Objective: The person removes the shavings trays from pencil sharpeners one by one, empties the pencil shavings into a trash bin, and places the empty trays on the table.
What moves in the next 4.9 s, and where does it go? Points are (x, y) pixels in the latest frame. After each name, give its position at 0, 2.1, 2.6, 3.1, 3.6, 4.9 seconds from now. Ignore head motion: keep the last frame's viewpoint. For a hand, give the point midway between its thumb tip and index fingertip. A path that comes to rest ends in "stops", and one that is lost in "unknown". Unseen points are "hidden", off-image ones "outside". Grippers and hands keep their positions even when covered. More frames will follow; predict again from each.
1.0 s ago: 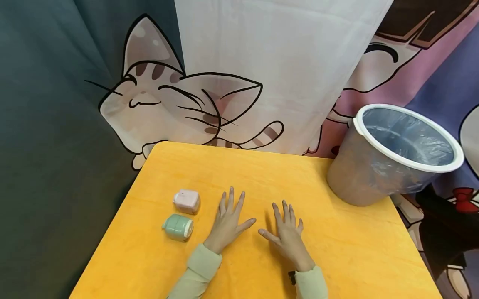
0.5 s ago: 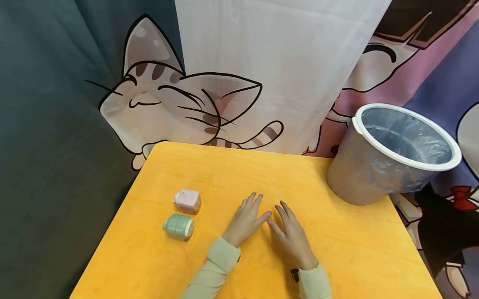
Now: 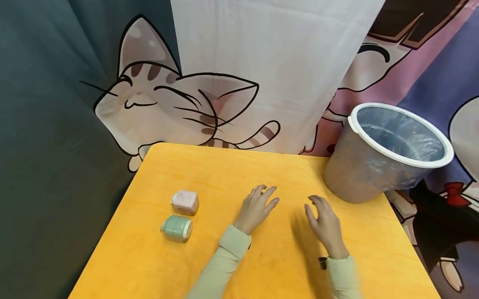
gray trash bin with white rim and liner: (383, 154) (383, 154) (380, 154) (363, 159) (327, 163) (274, 171)
left hand: (278, 195) (318, 178) (321, 170) (320, 169) (292, 176) (243, 192)
right hand: (307, 204) (451, 160) (440, 161) unknown

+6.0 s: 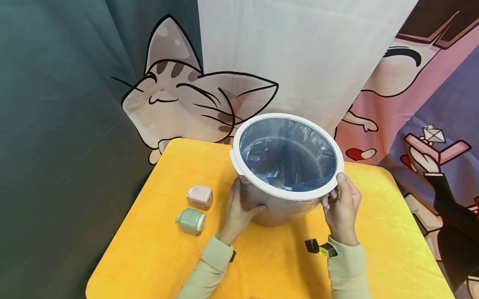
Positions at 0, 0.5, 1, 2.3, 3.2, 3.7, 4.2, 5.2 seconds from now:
green pencil sharpener: (192, 221) (192, 221) (192, 221) (197, 218) (200, 218) (202, 218) (204, 216) (205, 215)
left hand: (251, 191) (233, 194) (211, 203) (194, 218) (195, 214) (198, 214) stops
right hand: (337, 180) (320, 204) (263, 227) (219, 231) (207, 230) (203, 227) (204, 225) (206, 228)

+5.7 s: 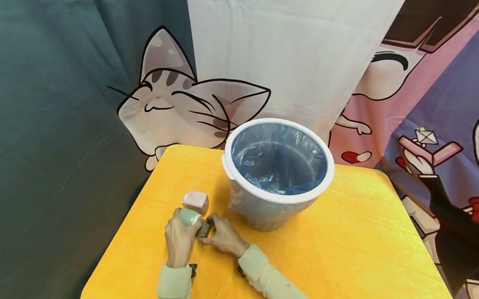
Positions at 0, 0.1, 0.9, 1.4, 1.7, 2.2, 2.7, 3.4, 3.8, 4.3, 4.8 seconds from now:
clear shavings tray: (204, 228) (204, 229) (204, 228) (207, 229) (209, 231) (217, 231) (224, 232) (229, 234) (232, 236) (236, 237) (240, 240)
left hand: (188, 215) (188, 216) (187, 216) (187, 217) (187, 218) (187, 219) (188, 220) (190, 220) (189, 210) (197, 191) (210, 178)
right hand: (201, 233) (201, 233) (204, 231) (207, 232) (210, 234) (218, 232) (226, 235) (232, 237) (236, 238) (240, 239) (244, 241)

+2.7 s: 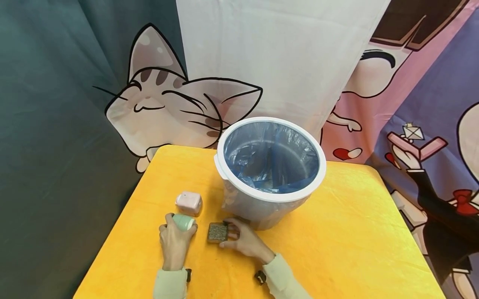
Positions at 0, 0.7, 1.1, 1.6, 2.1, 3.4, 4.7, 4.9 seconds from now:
clear shavings tray: (218, 233) (223, 235) (227, 236) (230, 237) (234, 239) (243, 240) (268, 237) (269, 237)
left hand: (182, 222) (183, 221) (182, 212) (190, 192) (203, 178) (224, 159) stops
right hand: (220, 235) (226, 237) (231, 238) (234, 239) (239, 241) (249, 243) (273, 238) (274, 240)

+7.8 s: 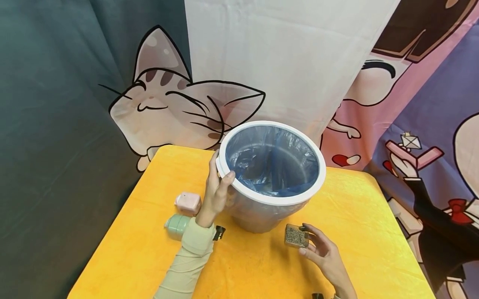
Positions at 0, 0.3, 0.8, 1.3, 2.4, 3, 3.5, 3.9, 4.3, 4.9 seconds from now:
clear shavings tray: (297, 237) (299, 234) (306, 233) (311, 231) (318, 225) (325, 220) (331, 214) (337, 210) (338, 206) (337, 199)
right hand: (303, 238) (306, 236) (314, 235) (320, 233) (328, 228) (335, 223) (341, 218) (347, 214) (350, 211) (350, 204)

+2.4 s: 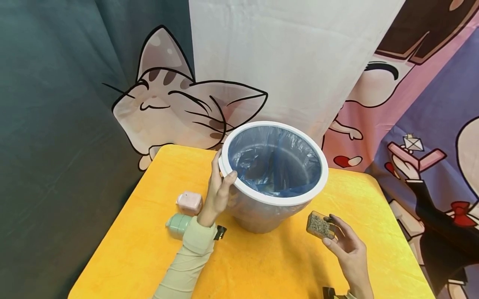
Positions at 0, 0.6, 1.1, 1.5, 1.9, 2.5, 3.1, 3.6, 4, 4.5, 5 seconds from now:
clear shavings tray: (320, 226) (327, 221) (333, 215) (340, 211) (340, 207) (340, 200) (340, 196) (336, 192) (332, 189) (331, 185) (322, 176)
right hand: (330, 229) (337, 224) (344, 219) (350, 215) (352, 212) (353, 205) (353, 201) (349, 197) (347, 195) (345, 190) (334, 179)

